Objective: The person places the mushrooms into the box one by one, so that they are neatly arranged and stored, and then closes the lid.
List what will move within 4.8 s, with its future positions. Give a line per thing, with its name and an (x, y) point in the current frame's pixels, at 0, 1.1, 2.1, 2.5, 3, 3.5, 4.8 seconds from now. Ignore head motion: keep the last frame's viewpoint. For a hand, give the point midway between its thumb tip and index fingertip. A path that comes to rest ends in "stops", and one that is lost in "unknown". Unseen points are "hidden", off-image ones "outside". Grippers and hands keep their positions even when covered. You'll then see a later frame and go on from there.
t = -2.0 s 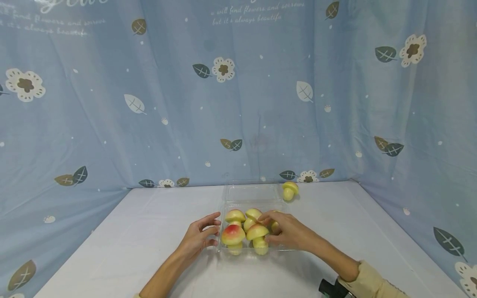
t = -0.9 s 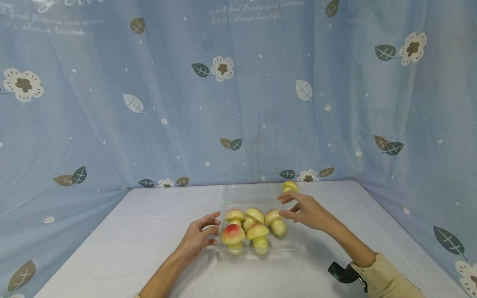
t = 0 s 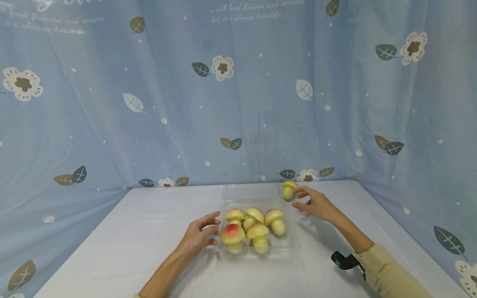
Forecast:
right hand: (293, 200) (294, 190) (288, 189) (288, 189) (288, 190) (290, 190) (293, 193)

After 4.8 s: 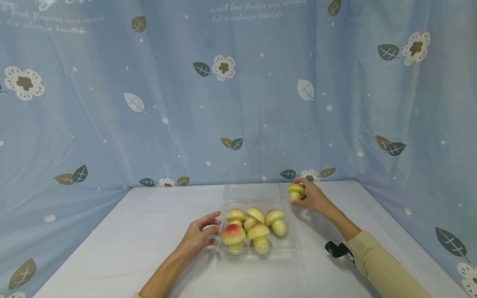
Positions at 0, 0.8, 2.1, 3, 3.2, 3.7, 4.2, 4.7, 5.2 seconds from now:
yellow toy mushroom with pink-tinted cap: (296, 192) (293, 191) (284, 208) (279, 224) (278, 227) (276, 233) stops
right hand: (294, 194) (290, 193) (281, 212) (276, 229) (276, 231) (277, 233) (280, 230) (281, 223) (285, 215)

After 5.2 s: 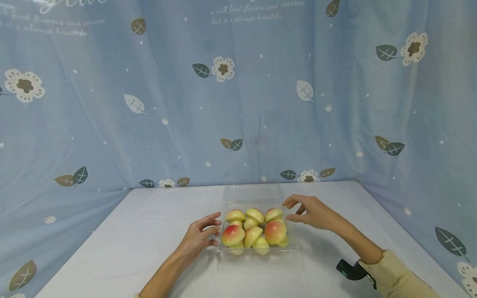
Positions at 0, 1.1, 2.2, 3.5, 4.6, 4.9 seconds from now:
clear plastic box with hinged lid: (257, 226) (257, 226) (257, 226) (256, 221) (254, 215) (254, 214)
right hand: (284, 215) (288, 203) (283, 193) (282, 184) stops

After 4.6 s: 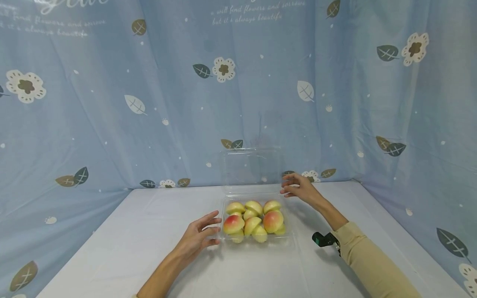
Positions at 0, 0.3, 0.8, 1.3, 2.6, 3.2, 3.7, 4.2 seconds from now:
right hand: (283, 184) (283, 186) (283, 190) (287, 194) (289, 205) (287, 210) (287, 215) (287, 216)

